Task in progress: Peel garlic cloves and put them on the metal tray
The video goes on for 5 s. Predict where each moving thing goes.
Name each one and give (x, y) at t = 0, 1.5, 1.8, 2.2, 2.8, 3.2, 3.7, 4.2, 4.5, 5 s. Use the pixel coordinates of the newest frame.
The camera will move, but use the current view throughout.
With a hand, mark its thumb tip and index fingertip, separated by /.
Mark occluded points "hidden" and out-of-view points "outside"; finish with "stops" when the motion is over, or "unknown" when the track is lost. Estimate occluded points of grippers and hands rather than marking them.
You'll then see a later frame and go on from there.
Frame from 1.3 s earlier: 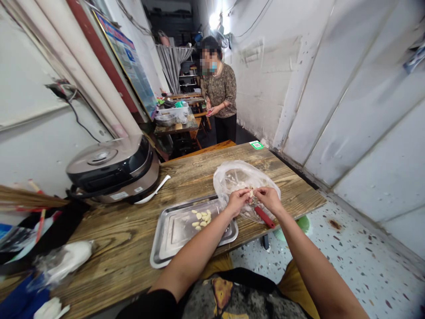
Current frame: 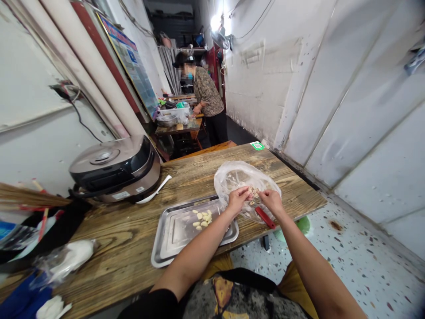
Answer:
left hand: (251, 192)/(251, 187) (250, 190)/(252, 189) (253, 193)/(255, 191) (253, 194)/(258, 194) (252, 197)/(258, 194) (251, 193)/(255, 191) (253, 196)/(257, 190) (250, 189)/(252, 186) (252, 192)/(257, 189) (251, 189)/(253, 186)
right hand: (258, 192)/(260, 199) (259, 192)/(262, 200) (255, 191)/(251, 191) (255, 193)/(252, 194) (255, 195)/(253, 197) (256, 191)/(254, 196) (256, 192)/(256, 195) (258, 189)/(255, 192) (256, 189)/(252, 190) (258, 187)/(255, 191)

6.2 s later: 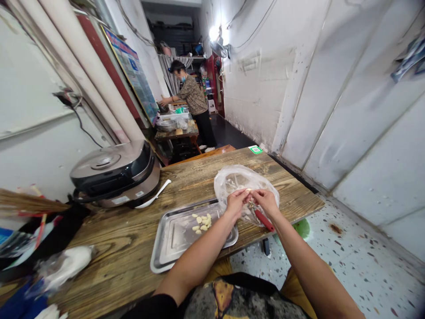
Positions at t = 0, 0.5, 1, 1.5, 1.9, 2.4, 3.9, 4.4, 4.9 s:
left hand: (250, 191)/(249, 190) (251, 191)/(251, 191) (251, 192)/(251, 193) (251, 193)/(251, 193) (252, 191)/(252, 190) (253, 191)/(251, 192) (253, 197)/(253, 194) stops

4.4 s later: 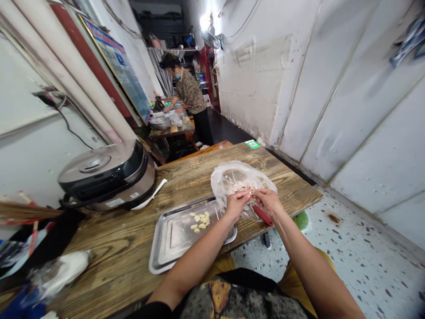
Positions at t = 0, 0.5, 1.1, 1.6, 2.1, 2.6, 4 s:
garlic clove: (252, 191) (252, 191) (253, 190) (252, 189) (252, 189) (247, 190) (188, 250)
left hand: (253, 195)/(252, 190) (253, 194)/(252, 190) (253, 192)/(252, 188) (252, 193)/(251, 187) (251, 194)/(251, 188) (246, 189)/(247, 186) (245, 194)/(249, 201)

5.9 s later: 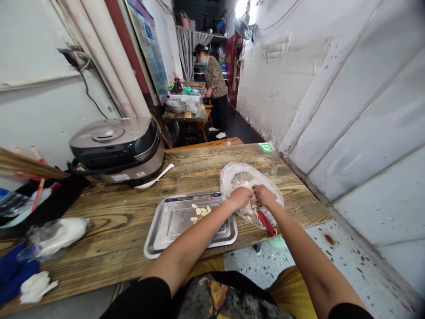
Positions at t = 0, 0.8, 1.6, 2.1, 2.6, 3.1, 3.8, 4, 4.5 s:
left hand: (248, 198)/(253, 199) (261, 197)/(262, 200) (259, 200)/(260, 198) (256, 201)/(258, 202) (257, 196)/(257, 198) (261, 195)/(265, 190) (262, 197)/(264, 194) (262, 200)/(266, 197) (261, 201)/(266, 198)
right hand: (256, 193)/(253, 189) (264, 196)/(261, 196) (262, 201)/(258, 198) (260, 202)/(257, 205) (260, 199)/(260, 196) (265, 196)/(263, 191) (267, 198)/(261, 196) (266, 199)/(263, 200) (264, 198)/(263, 200)

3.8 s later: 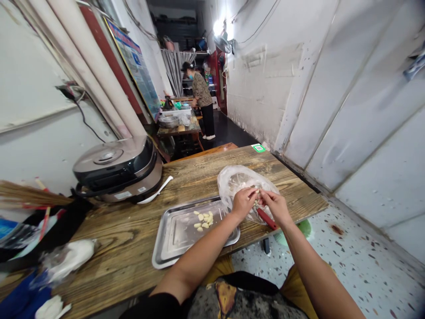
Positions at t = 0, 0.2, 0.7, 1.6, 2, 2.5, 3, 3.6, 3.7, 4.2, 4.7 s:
left hand: (257, 194)/(260, 190) (257, 196)/(261, 193) (257, 197)/(261, 194) (250, 191)/(253, 187) (251, 193)/(257, 190) (253, 193)/(256, 189) (251, 191)/(253, 189) (254, 195)/(256, 191) (254, 194)/(256, 191) (255, 192)/(256, 190) (250, 182)/(253, 182)
right hand: (261, 193)/(257, 193) (261, 194)/(259, 196) (259, 194)/(259, 196) (258, 191)/(255, 189) (257, 191)/(254, 193) (258, 190)/(255, 192) (259, 193)/(258, 197) (259, 193)/(256, 195) (259, 193)/(256, 195) (260, 190)/(257, 192) (262, 182)/(258, 185)

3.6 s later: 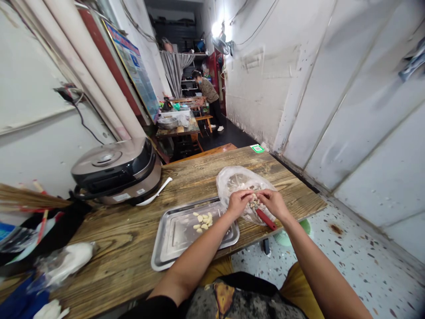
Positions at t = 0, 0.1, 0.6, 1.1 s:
left hand: (253, 196)/(255, 192) (253, 195)/(255, 192) (254, 193)/(255, 191) (249, 183)/(252, 183)
right hand: (258, 194)/(255, 196) (258, 194)/(255, 195) (259, 191)/(256, 193) (261, 183)/(257, 186)

